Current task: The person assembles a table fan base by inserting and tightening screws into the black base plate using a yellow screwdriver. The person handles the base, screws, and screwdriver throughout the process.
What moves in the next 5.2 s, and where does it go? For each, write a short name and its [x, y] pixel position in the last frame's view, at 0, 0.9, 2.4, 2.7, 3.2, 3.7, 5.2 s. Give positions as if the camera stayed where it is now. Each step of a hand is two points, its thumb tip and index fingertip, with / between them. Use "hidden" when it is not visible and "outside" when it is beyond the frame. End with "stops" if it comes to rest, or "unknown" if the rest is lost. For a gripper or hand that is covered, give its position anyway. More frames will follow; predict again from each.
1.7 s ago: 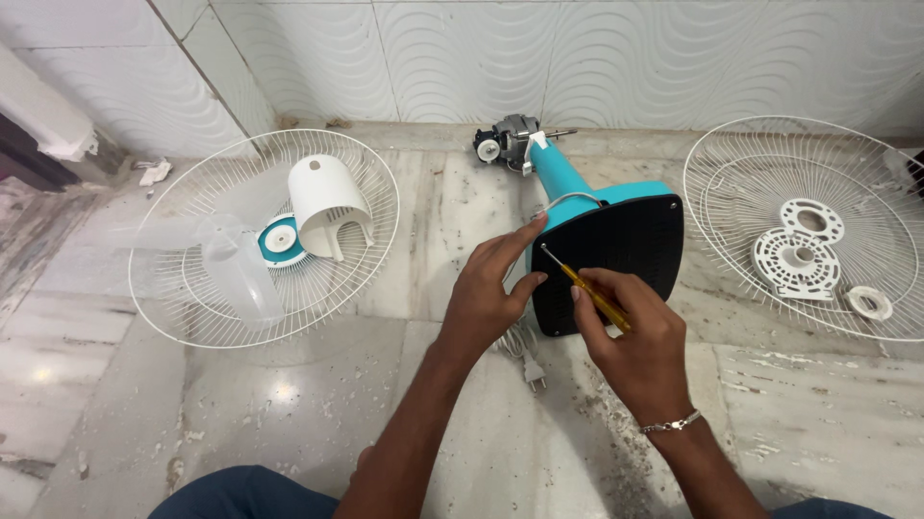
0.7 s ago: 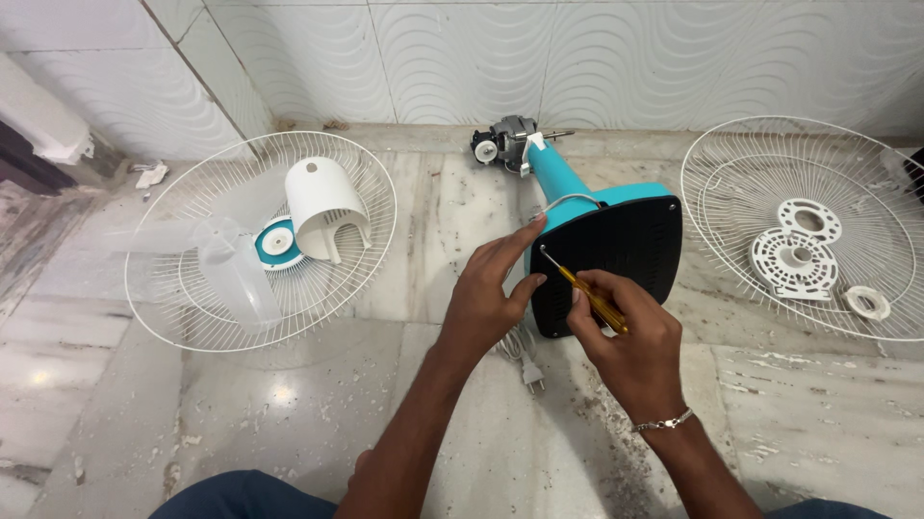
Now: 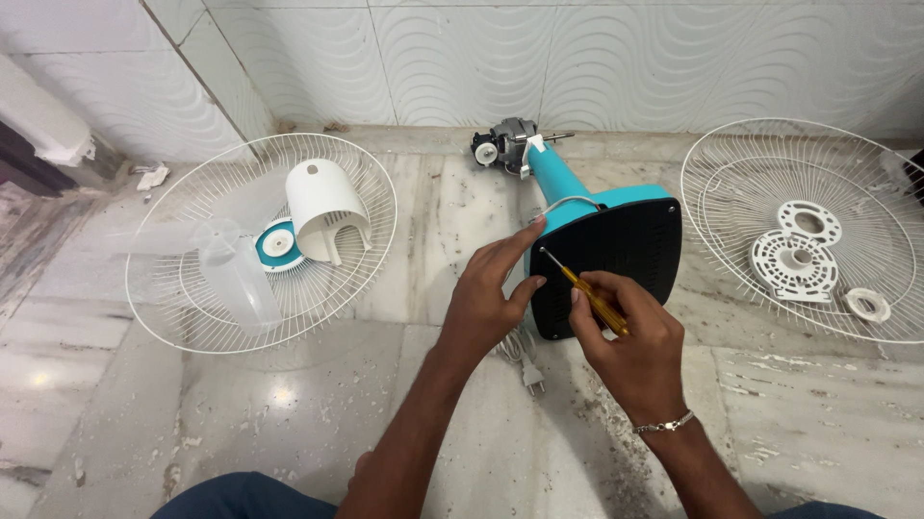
right hand: [576, 293]/[587, 278] [563, 296]/[578, 287] [574, 294]/[581, 276] [570, 294]/[578, 273] [576, 290]/[574, 285] [605, 278]/[593, 284] [572, 299]/[581, 273]

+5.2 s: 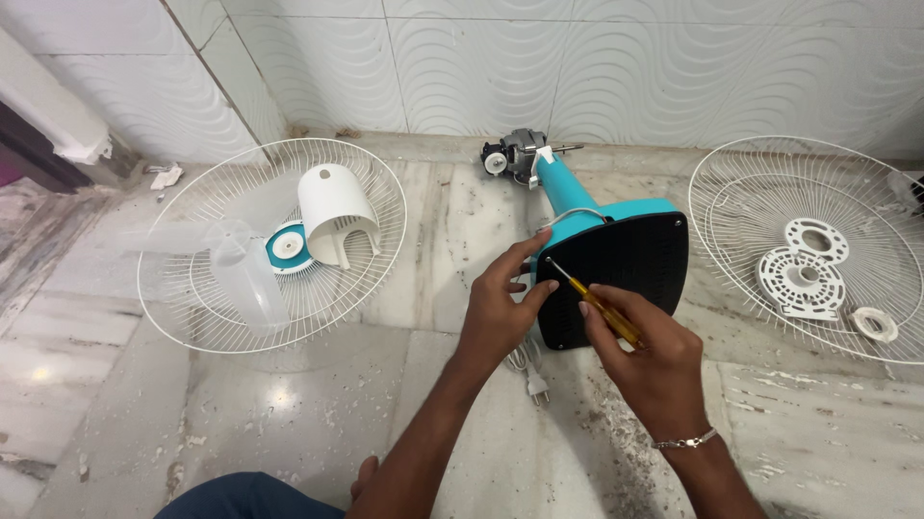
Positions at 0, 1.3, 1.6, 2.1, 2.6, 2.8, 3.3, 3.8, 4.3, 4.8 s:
yellow screwdriver: [596, 304] [580, 303] [574, 297] [613, 305] [599, 305] [597, 305] [582, 305] [584, 303] [704, 290] [791, 342]
turquoise fan body with black base: [598, 252] [602, 250] [604, 248] [606, 250] [603, 253] [603, 253] [605, 253] [605, 252] [610, 248] [627, 254]
left hand: [557, 287]/[548, 227] [547, 283]/[554, 233] [550, 282]/[554, 234] [558, 285]/[556, 232] [556, 284]/[555, 230] [556, 283]/[554, 231] [555, 281]/[555, 231] [552, 282]/[552, 232] [562, 283]/[555, 230] [549, 282]/[542, 265]
right hand: [585, 311]/[595, 286] [569, 307]/[578, 290] [578, 299]/[572, 300] [600, 305]/[609, 289] [585, 305]/[593, 288] [584, 306]/[596, 287] [572, 298]/[588, 307] [588, 293]/[584, 313] [718, 279]/[698, 292] [780, 348]/[789, 340]

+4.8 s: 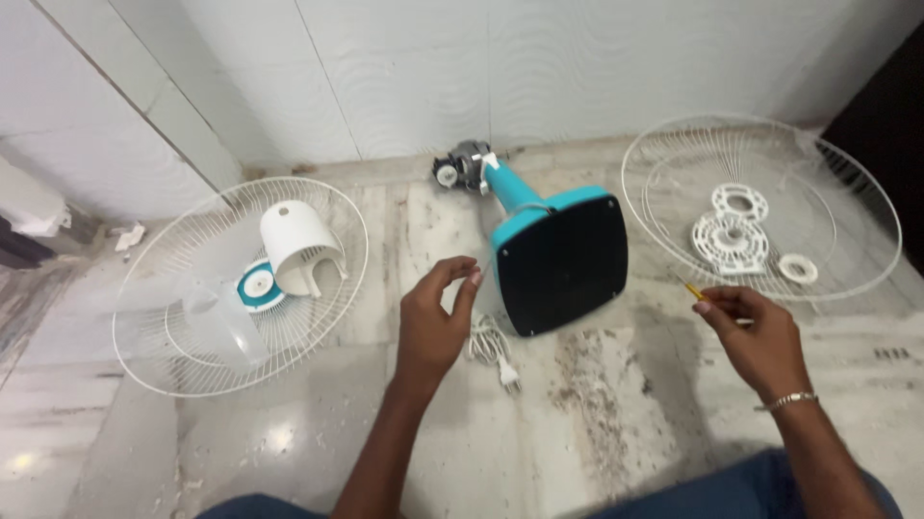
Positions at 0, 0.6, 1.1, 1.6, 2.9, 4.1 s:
yellow screwdriver: [703, 298] [700, 334] [704, 341] [709, 350] stops
turquoise fan body with black base: [547, 242] [547, 242] [547, 242] [547, 242] [523, 258] [523, 273]
left hand: [476, 283]/[469, 268] [418, 312]/[424, 330] [408, 306]/[425, 314] [413, 324]/[426, 335] [473, 300]/[458, 265] [389, 348]/[372, 334]
right hand: [699, 305]/[707, 297] [698, 341]/[703, 329] [688, 323]/[701, 312] [633, 252]/[654, 219] [566, 310]/[584, 258] [583, 282]/[598, 254]

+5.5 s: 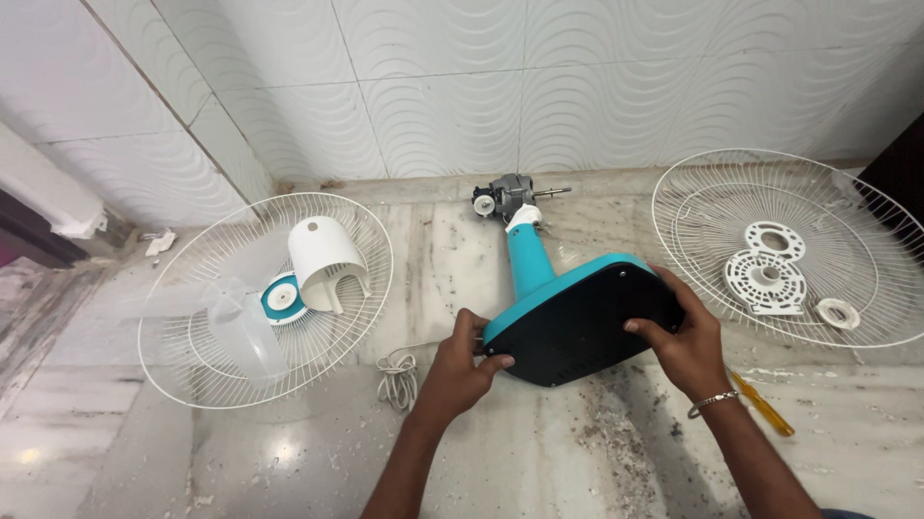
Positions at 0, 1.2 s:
left hand: [515, 359]/[490, 331] [547, 359]/[522, 333]
right hand: [625, 327]/[649, 267] [642, 298]/[705, 281]

